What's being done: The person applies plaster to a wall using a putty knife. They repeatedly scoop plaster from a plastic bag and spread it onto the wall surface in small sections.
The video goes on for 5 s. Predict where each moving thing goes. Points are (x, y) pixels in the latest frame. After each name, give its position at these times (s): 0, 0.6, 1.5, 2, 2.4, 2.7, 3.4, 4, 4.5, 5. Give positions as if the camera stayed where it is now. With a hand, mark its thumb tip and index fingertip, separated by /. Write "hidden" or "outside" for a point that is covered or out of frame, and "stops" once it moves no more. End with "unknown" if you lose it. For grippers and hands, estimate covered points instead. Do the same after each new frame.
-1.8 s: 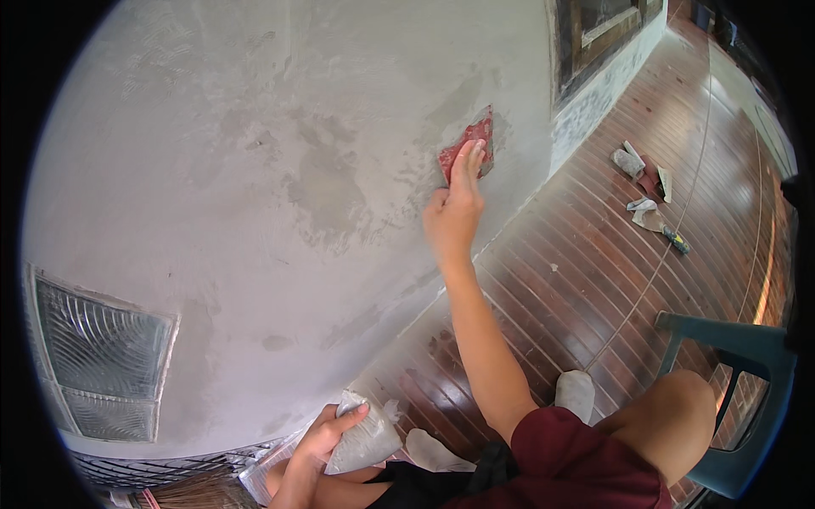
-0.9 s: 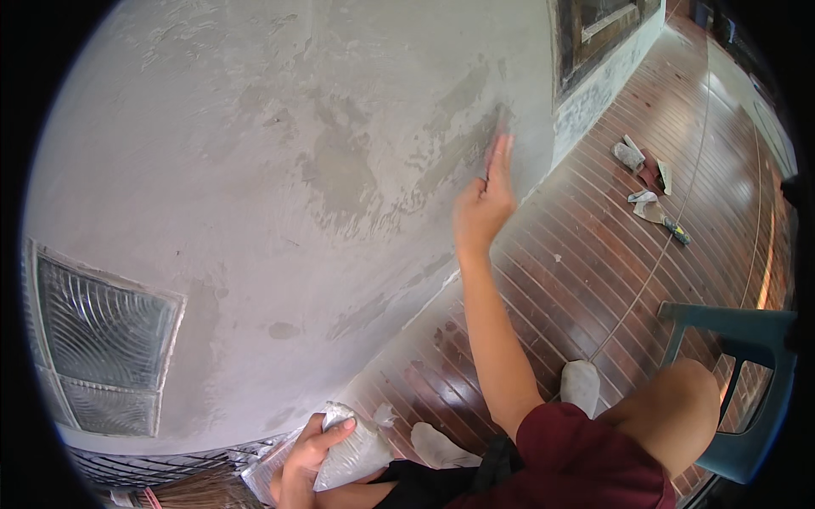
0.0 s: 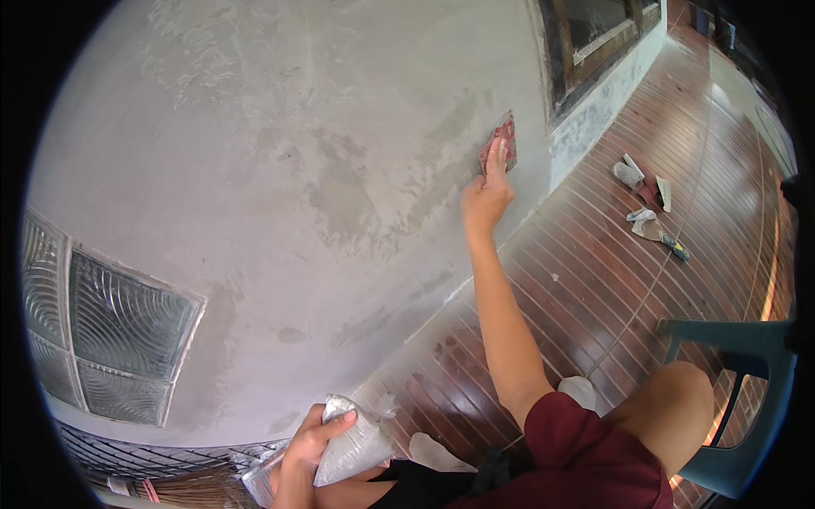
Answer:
red plastic putty knife: (502, 144) (392, 314) (429, 303) (406, 342) (407, 343) (411, 341) (534, 182) (480, 165) (498, 208) (515, 139)
plastic bag of plaster: (353, 443) (353, 433) (373, 402) (365, 412) (368, 412) (372, 410) (359, 408) (359, 415) (357, 415) (348, 420)
left hand: (351, 411)/(354, 410) (353, 397)/(353, 393) (393, 365)/(386, 385) (394, 376)/(375, 397) (400, 378)/(373, 403) (406, 379)/(374, 401) (390, 380)/(370, 398) (387, 388)/(363, 406) (387, 389)/(363, 405) (373, 393)/(356, 409)
right hand: (485, 180)/(502, 139) (424, 331)/(413, 305) (460, 307)/(439, 279) (442, 339)/(411, 321) (440, 341)/(416, 328) (444, 335)/(427, 328) (533, 205)/(538, 184) (477, 203)/(484, 168) (490, 236)/(499, 199) (501, 159)/(521, 132)

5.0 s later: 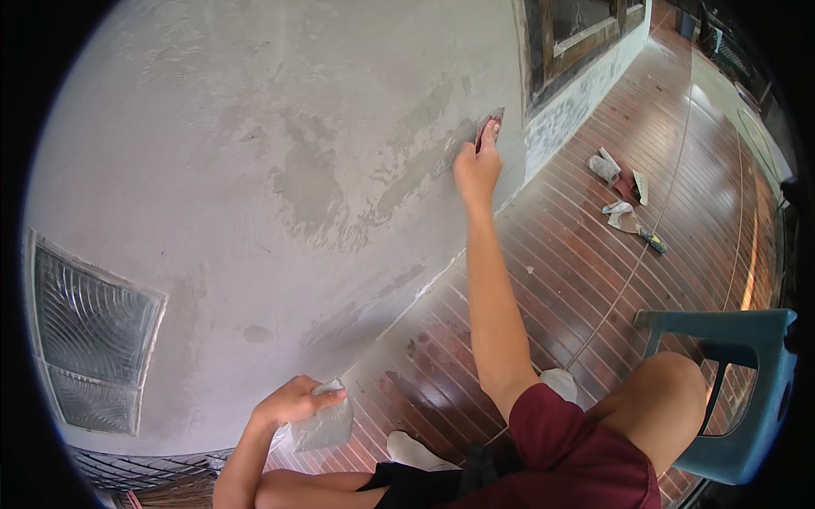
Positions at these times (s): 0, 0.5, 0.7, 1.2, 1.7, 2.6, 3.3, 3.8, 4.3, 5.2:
red plastic putty knife: (490, 129) (454, 150) (380, 206) (477, 133) (355, 257) (417, 181) (387, 291) (458, 278) (402, 328) (402, 336)
plastic bag of plaster: (322, 422) (318, 437) (326, 432) (327, 422) (326, 420) (328, 423) (314, 421) (330, 409) (347, 397) (352, 403)
left hand: (346, 393)/(330, 410) (338, 411)/(327, 425) (348, 406)/(331, 423) (349, 396)/(337, 411) (349, 396)/(330, 414) (352, 396)/(333, 414) (336, 397)/(319, 413) (354, 381)/(337, 398) (381, 362)/(362, 385) (387, 375)/(349, 391)
right hand: (476, 148)/(497, 121) (431, 185)/(451, 138) (366, 250)/(373, 193) (463, 171)/(485, 128) (353, 291)/(337, 252) (398, 216)/(409, 170) (414, 322)/(403, 280) (487, 284)/(477, 249) (428, 321)/(410, 281) (424, 327)/(403, 293)

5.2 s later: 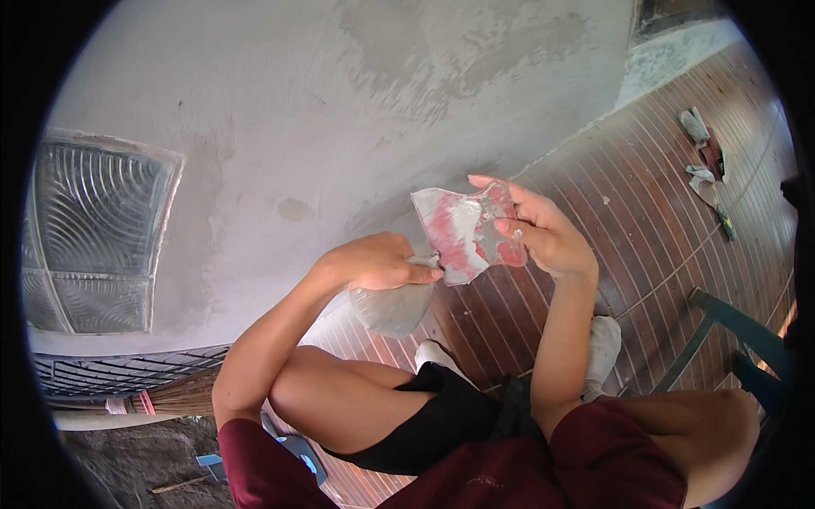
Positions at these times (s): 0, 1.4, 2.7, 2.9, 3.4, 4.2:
red plastic putty knife: (467, 233) (496, 221) (520, 209) (502, 219) (510, 209) (499, 227)
left hand: (438, 276)/(391, 288) (436, 256)/(393, 268) (448, 264)/(407, 272) (449, 267)/(410, 272) (452, 268)/(408, 278) (455, 267)/(415, 282)
right hand: (496, 227)/(476, 184) (532, 214)/(511, 175) (547, 211)/(533, 171) (537, 215)/(525, 175) (534, 212)/(523, 177) (533, 215)/(512, 174)

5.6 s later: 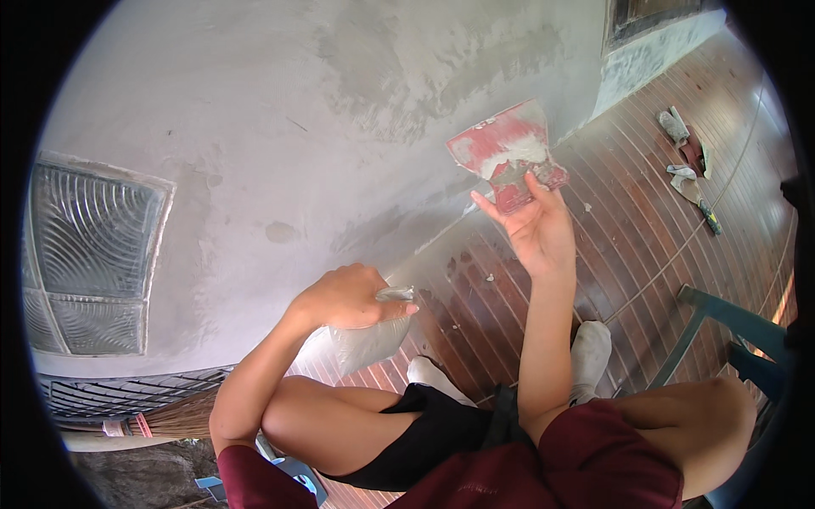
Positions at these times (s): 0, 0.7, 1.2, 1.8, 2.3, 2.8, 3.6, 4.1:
red plastic putty knife: (508, 153) (421, 143) (390, 211) (406, 127) (538, 100) (335, 283) (529, 278) (521, 284)
plastic bag of plaster: (372, 335) (355, 353) (351, 355) (337, 367) (344, 371) (346, 368) (359, 357) (364, 353)
left hand: (415, 310)/(370, 318) (393, 326)/(359, 335) (388, 332)/(354, 338) (369, 346)/(344, 350) (378, 358)/(352, 357) (383, 354)/(362, 347) (398, 345)/(371, 341) (400, 343)/(374, 337)
right hand: (535, 172)/(527, 152) (441, 186)/(445, 139) (427, 228)/(411, 188) (394, 176)/(403, 128) (496, 142)/(537, 90) (376, 285)/(352, 267) (544, 260)/(540, 259) (535, 273)/(528, 266)

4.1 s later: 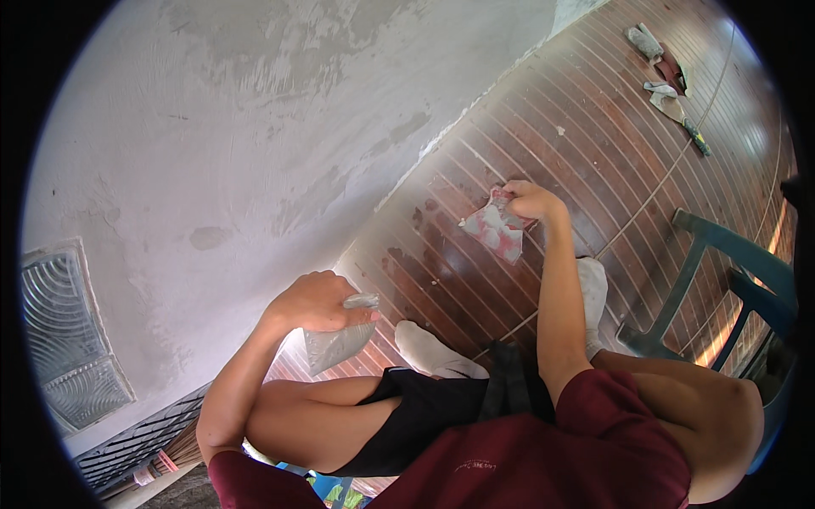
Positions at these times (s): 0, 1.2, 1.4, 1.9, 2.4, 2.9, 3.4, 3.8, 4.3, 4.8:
red plastic putty knife: (498, 225) (512, 201) stops
plastic bag of plaster: (339, 337) (350, 326) (367, 331) (373, 337) (374, 337) (383, 329) (418, 292) (407, 299) (383, 319) (366, 339)
left hand: (374, 319)/(347, 317) (388, 310)/(363, 307) (401, 311)/(383, 307) (403, 319)/(384, 314) (404, 321)/(386, 316) (418, 322)/(398, 306) (459, 301)/(438, 275) (447, 303)/(431, 284) (420, 313)/(408, 298) (401, 323)/(386, 316)
right hand: (512, 210)/(503, 202) (486, 198)/(489, 188) (472, 217)/(478, 208) (466, 222)/(476, 213) (470, 218)/(477, 205) (520, 110)/(522, 91) unknown

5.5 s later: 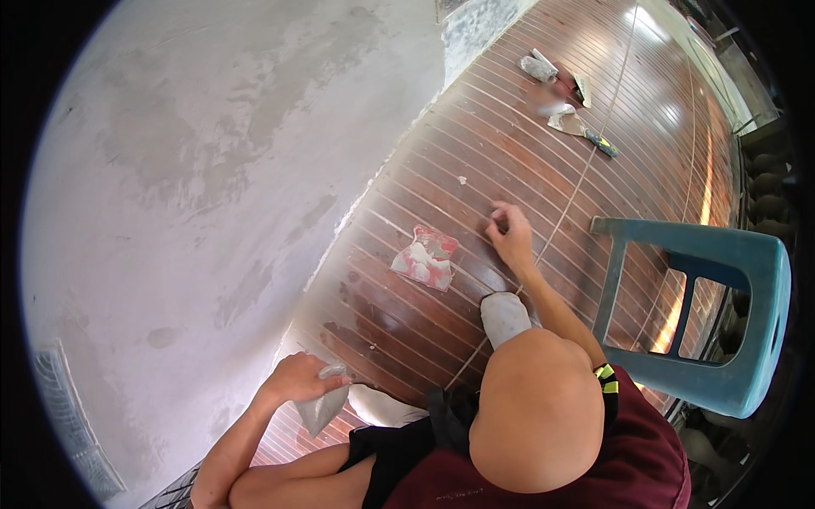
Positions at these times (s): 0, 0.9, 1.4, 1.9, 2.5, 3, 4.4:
red plastic putty knife: (427, 258) (429, 279) (398, 269) (393, 210) (373, 166) (392, 141) (378, 177)
plastic bag of plaster: (321, 402) (322, 394) (312, 372) (320, 307) (411, 295) (388, 318) (324, 231)
left hand: (347, 382)/(335, 379) (344, 368)/(334, 362) (337, 338)/(333, 347) (292, 277)/(321, 274) (361, 323)/(392, 279) (343, 352)/(383, 283) (320, 257)/(320, 229)
right hand: (485, 230)/(492, 202) (440, 277)/(431, 261) (408, 272)/(387, 262) (409, 204)/(390, 201) (381, 154)/(367, 162) (403, 134)/(387, 139) (381, 168)/(358, 163)

